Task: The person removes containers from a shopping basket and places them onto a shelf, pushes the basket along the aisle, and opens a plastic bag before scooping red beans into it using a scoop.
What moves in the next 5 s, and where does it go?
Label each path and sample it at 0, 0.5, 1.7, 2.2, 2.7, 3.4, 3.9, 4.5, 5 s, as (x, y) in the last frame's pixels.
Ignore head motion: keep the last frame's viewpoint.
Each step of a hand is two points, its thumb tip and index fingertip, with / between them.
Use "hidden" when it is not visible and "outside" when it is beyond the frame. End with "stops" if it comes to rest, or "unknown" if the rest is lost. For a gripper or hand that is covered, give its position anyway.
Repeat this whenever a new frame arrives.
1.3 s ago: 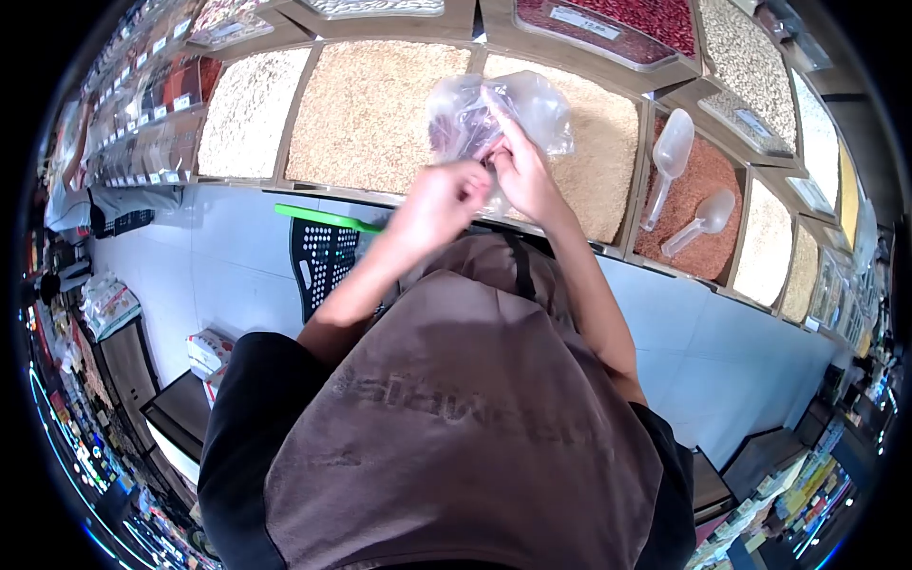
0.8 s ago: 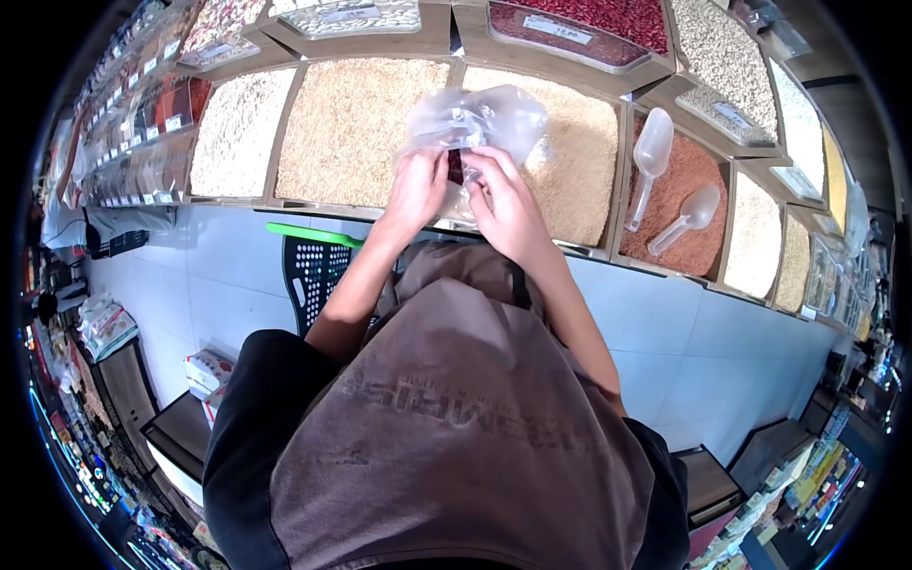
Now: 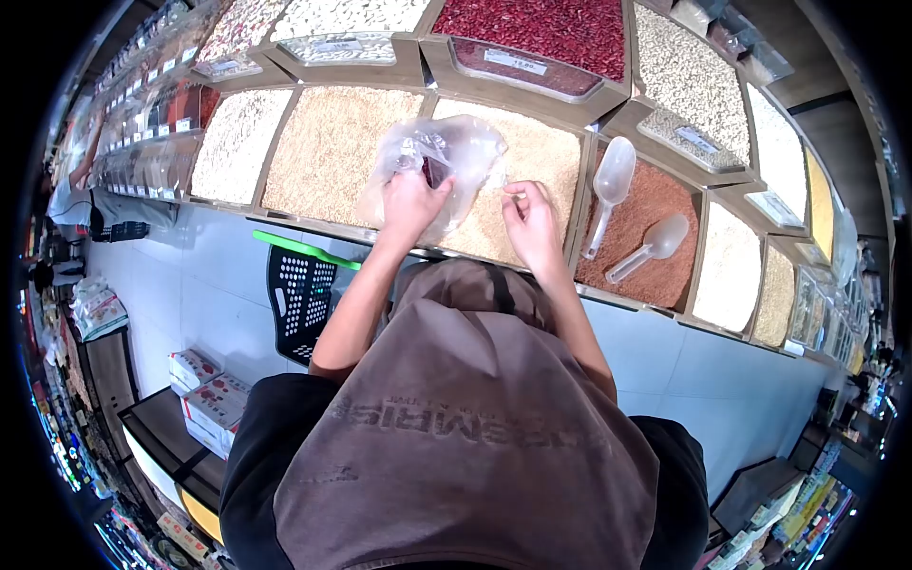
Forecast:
clear plastic bag: (439, 165) (458, 154) (413, 71) (432, 41) (477, 78) (514, 88) (517, 107) (500, 111) (525, 110)
translucent plastic scoop: (610, 188) (610, 188) (610, 188) (610, 188) (610, 188) (612, 181) (663, 97) (563, 21) (586, 24)
left hand: (441, 180)/(429, 178) (484, 155)/(486, 142) (318, 5)/(315, 14) outside (375, 42)/(363, 58) (557, 209)/(572, 142) (492, 80)/(468, 33) (411, 109)/(408, 73) (453, 123)/(476, 80)
right hand: (506, 201)/(511, 193) (441, 211)/(439, 196) (498, 27)/(508, 26) outside (641, 77)/(633, 67) (604, 213)/(619, 215) (706, 129)/(707, 133) (579, 31)/(593, 37) (611, 46)/(621, 50)

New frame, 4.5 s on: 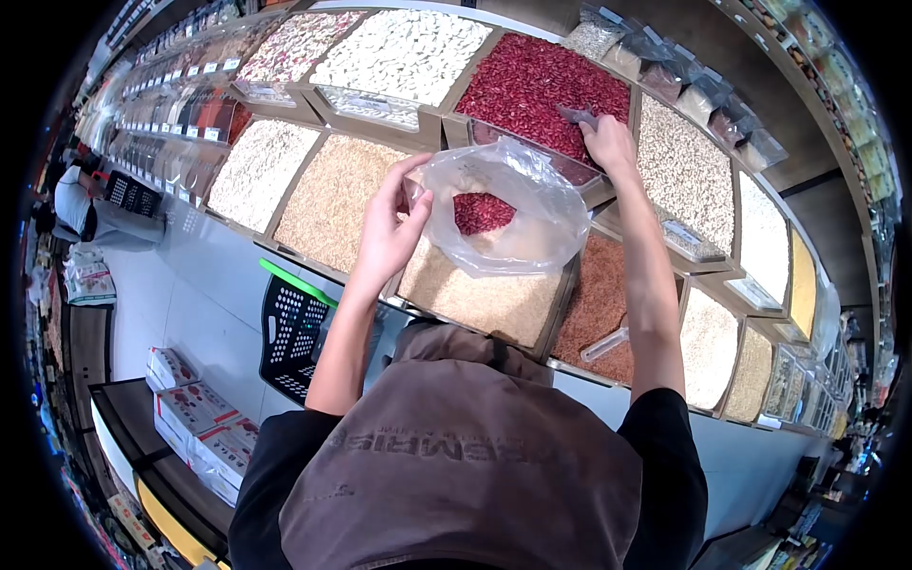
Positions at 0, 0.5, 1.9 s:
clear plastic bag: (502, 208) (523, 211) (534, 223)
translucent plastic scoop: (573, 114) (593, 121) (557, 245)
left hand: (428, 194)/(430, 161) (461, 213)/(486, 179) (471, 209)/(487, 179)
right hand: (585, 126)/(598, 132) (611, 145)/(621, 148) (603, 274)/(610, 247)

